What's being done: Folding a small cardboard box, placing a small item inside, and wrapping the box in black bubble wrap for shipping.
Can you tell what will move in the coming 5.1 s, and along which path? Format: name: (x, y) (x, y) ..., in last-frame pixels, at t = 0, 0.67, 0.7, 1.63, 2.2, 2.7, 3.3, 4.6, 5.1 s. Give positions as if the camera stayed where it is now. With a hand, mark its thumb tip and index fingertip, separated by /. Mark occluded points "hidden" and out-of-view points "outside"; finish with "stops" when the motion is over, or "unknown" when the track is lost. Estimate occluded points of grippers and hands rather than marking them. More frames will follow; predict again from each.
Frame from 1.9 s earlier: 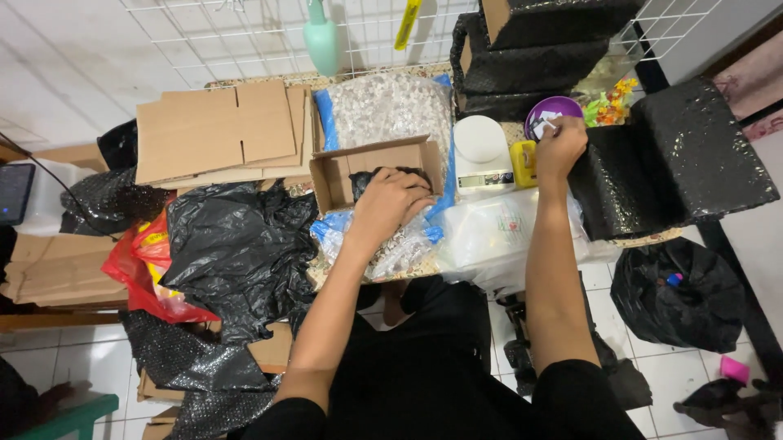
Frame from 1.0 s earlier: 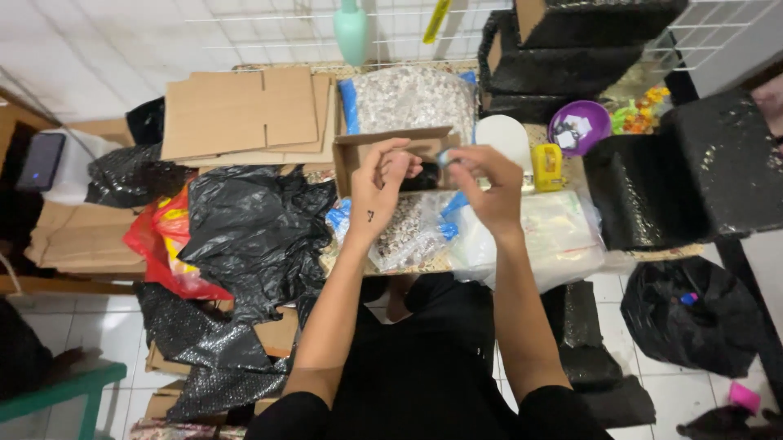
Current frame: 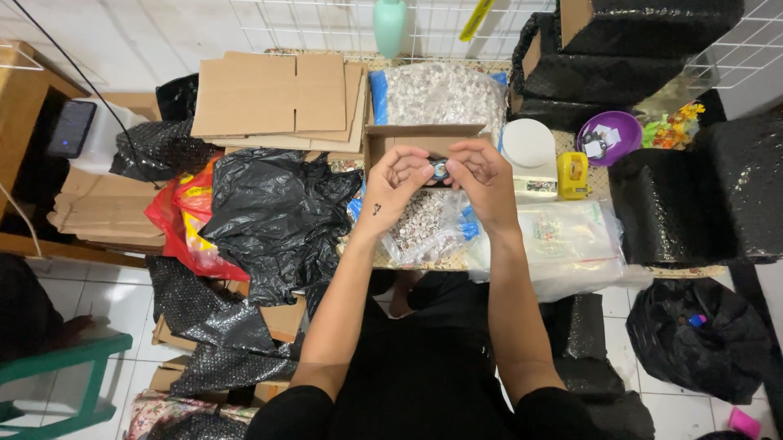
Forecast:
small blue and white sticker: (439, 170) (441, 159) (439, 161) (430, 166) (428, 172) (426, 172) (423, 172) hidden hidden
left hand: (430, 170)/(426, 153) (428, 173)/(430, 161) (429, 175)/(432, 160) (420, 179)/(424, 164) (417, 168)/(421, 166) (433, 172)/(435, 169) (391, 152)/(391, 141) (381, 154)/(391, 128) (402, 161)/(399, 154)
right hand: (450, 162)/(451, 147) (446, 159)/(446, 153) (442, 160)/(442, 155) (437, 169)/(434, 163) (434, 173)/(431, 170) (466, 154)/(449, 154) (466, 149)/(483, 124) (463, 152)/(480, 122) (467, 154)/(473, 127)

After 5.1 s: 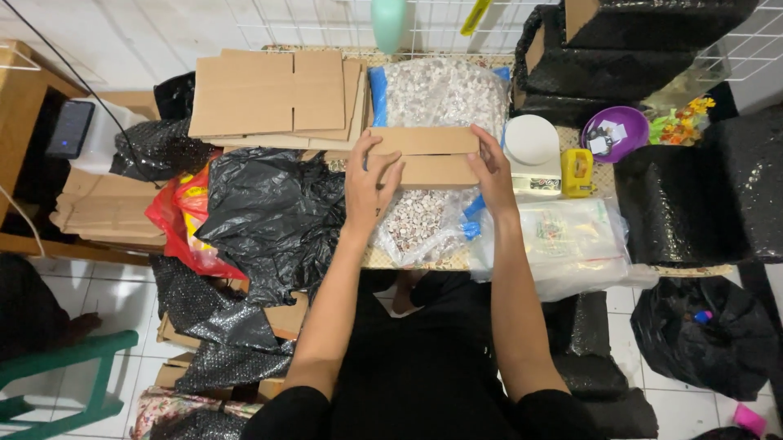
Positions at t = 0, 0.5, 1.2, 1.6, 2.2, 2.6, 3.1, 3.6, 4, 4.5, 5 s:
black bubble wrap sheet: (204, 427) (204, 427) (204, 427) (204, 427) (204, 427) (204, 427) (204, 427) (204, 427) (204, 427) outside (181, 437)
left hand: (402, 163)/(399, 155) (425, 173)/(416, 144) (418, 174)/(415, 152) (330, 199)/(339, 185) (224, 291)/(225, 276) (237, 320)/(237, 309) (260, 357)/(251, 348) outside (267, 431)/(262, 433) outside outside
right hand: (469, 155)/(474, 126) (466, 144)/(473, 124) (451, 148)/(447, 136) (353, 183)/(341, 178) (260, 260)/(245, 261) (270, 289)/(255, 292) (247, 362)/(234, 364) (224, 437)/outside outside outside outside/(196, 424)

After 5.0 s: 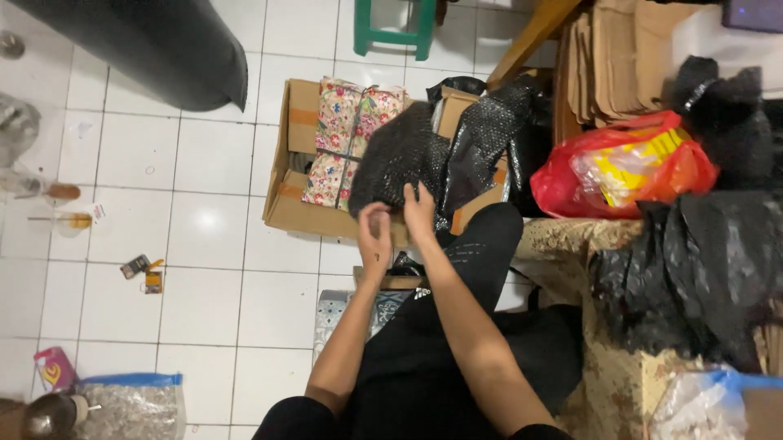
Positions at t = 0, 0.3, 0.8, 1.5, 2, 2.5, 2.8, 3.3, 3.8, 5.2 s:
small cardboard box: (763, 409) (763, 409) (763, 409) (763, 409) (763, 409) (763, 409) (751, 430) outside hidden outside
black bubble wrap sheet: (396, 161) (421, 188) (537, 249) (712, 390) outside outside (714, 371) outside outside outside
left hand: (385, 211)/(385, 203) (372, 192)/(378, 198) (547, 228)/(535, 221) (719, 304)/(721, 234) outside outside outside outside outside outside
right hand: (407, 183)/(415, 179) (430, 221)/(426, 205) (624, 293)/(636, 265) outside outside outside outside outside outside outside

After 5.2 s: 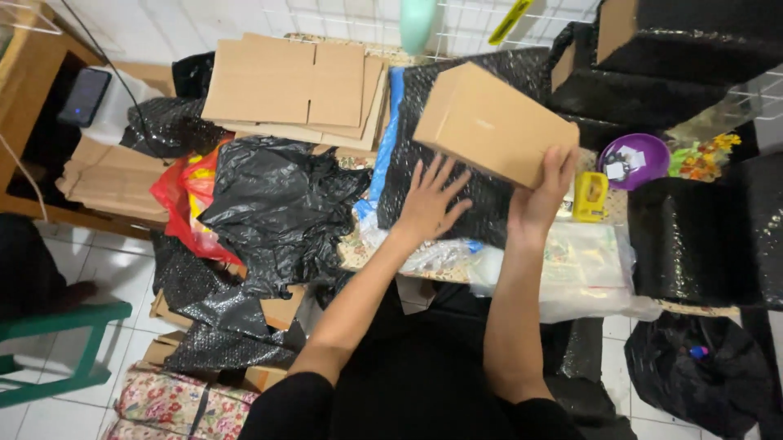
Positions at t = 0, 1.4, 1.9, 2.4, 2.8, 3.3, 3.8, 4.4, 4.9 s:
small cardboard box: (492, 126) (466, 157) (469, 152) (464, 145) (466, 131) (474, 157) stops
black bubble wrap sheet: (455, 165) (467, 115) (467, 115) (467, 115) (463, 134) (469, 134) (470, 115) (468, 116) (469, 141)
left hand: (471, 201)/(469, 175) (423, 159)/(407, 135) (468, 188)/(474, 151) (465, 180)/(465, 143) (465, 169)/(463, 131) (471, 191)/(474, 157) (472, 176)/(475, 154) (466, 176)/(473, 158) (460, 194)/(476, 159)
right hand: (563, 137)/(581, 126) (517, 149)/(529, 137) (517, 143)/(528, 132) (488, 227)/(487, 202) (488, 216)/(484, 215) (490, 226)/(487, 229) (503, 181)/(504, 178) (493, 195)/(512, 189) (481, 244)/(488, 244)

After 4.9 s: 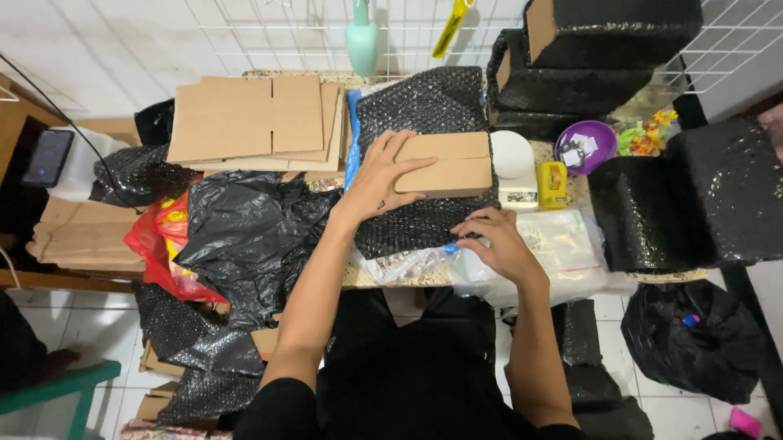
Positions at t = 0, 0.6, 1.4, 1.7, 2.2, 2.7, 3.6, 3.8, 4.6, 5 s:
black bubble wrap sheet: (426, 147) (427, 131) (425, 127) (423, 127) (427, 123) (436, 122) (437, 155) (423, 153) (418, 162) (417, 162)
left hand: (427, 198)/(436, 163) (426, 179)/(434, 165) (420, 203)/(422, 161) (369, 177)/(367, 193) (444, 155)/(438, 134) (418, 107)/(412, 79) (419, 156)/(437, 137) (383, 135)/(410, 105) (377, 134)/(379, 130) (374, 138)/(370, 115)
right hand: (455, 243)/(461, 242) (460, 165)/(468, 165) (460, 153)/(463, 136) (461, 152)/(465, 135) (463, 150)/(471, 131) (436, 158)/(444, 141) (442, 159)/(453, 145) stops

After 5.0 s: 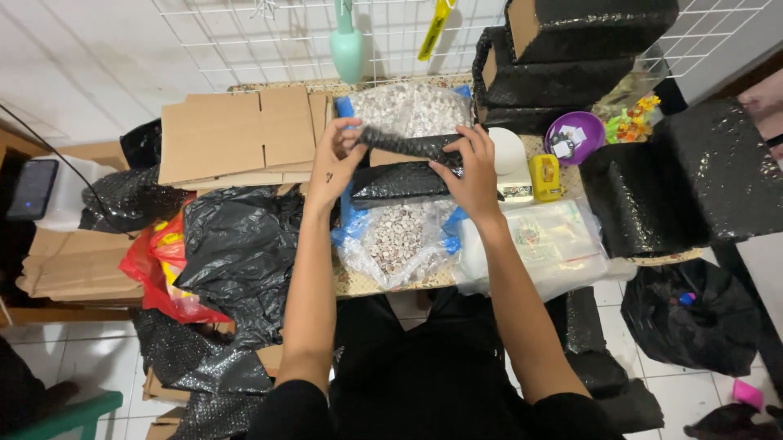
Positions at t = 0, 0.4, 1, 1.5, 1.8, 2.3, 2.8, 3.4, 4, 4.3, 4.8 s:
black bubble wrap sheet: (410, 166) (403, 167) (404, 165) (415, 164) (417, 163) (418, 163) (428, 160) (424, 168) (418, 166) (429, 160) (423, 166)
left hand: (365, 146)/(359, 123) (377, 166)/(387, 150) (419, 159)/(417, 152) (416, 172)/(420, 168) (422, 194)/(417, 171) (389, 195)/(382, 173) (390, 190)/(383, 171) (381, 163)/(368, 142) (393, 157)/(359, 142) (386, 161)/(363, 136) (490, 202)/(503, 193)
right hand: (430, 162)/(447, 151) (429, 161)/(445, 150) (436, 162)/(443, 151) (448, 186)/(459, 164) (448, 188)/(461, 166) (453, 193)/(459, 168) (464, 196)/(461, 163) (451, 197)/(471, 137) (442, 134)/(468, 143) (467, 138)/(507, 116) (561, 182)/(569, 177)

